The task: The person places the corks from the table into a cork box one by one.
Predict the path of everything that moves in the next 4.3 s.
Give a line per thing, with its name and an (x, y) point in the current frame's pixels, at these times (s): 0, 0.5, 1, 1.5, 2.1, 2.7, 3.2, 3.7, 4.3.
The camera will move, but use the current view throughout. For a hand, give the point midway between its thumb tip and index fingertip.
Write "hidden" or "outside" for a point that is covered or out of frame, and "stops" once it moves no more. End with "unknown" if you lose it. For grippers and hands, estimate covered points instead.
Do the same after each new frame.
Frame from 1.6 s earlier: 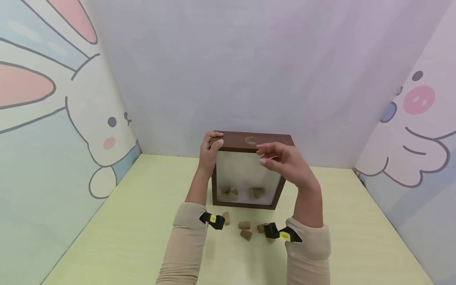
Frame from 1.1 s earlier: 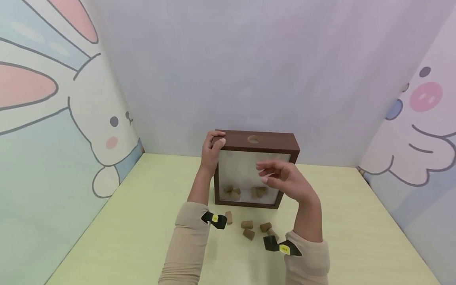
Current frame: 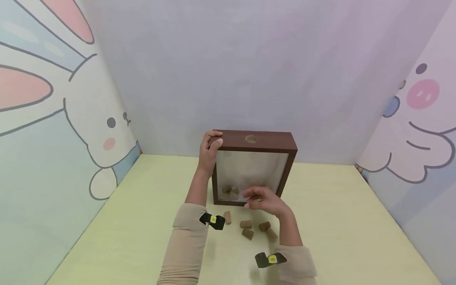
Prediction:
light brown cork: (227, 217) (227, 217) (227, 217) (229, 218) (230, 217) (241, 213) (240, 207) (242, 199) (254, 188)
right hand: (245, 203) (234, 212) (230, 220) (229, 220) (230, 221) (241, 218) (240, 210) (241, 201) (254, 190)

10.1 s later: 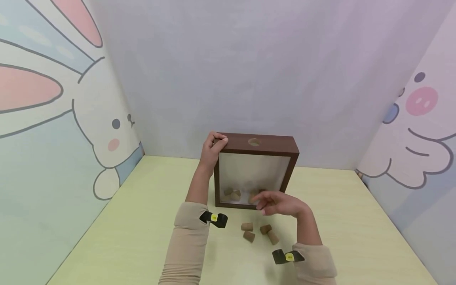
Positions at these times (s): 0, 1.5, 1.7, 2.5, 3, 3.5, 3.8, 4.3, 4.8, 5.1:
light brown cork: (247, 226) (247, 227) (248, 226) (261, 218) (261, 204) (266, 195) (268, 194) (278, 190) (287, 174) hidden
right hand: (258, 210) (248, 229) (249, 229) (261, 223) (263, 206) (267, 199) (270, 198) (281, 194) (291, 178) unknown

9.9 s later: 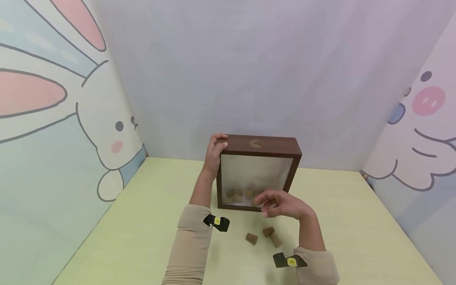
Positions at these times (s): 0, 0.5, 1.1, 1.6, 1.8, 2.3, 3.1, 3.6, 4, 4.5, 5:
brown cork: (252, 238) (252, 238) (252, 238) (252, 238) (252, 238) (253, 232) (259, 216) (266, 202) (272, 192) (276, 183) (279, 164)
right hand: (261, 211) (259, 224) (252, 231) (252, 238) (252, 239) (256, 234) (263, 221) (267, 209) (271, 197) (275, 185) (279, 165)

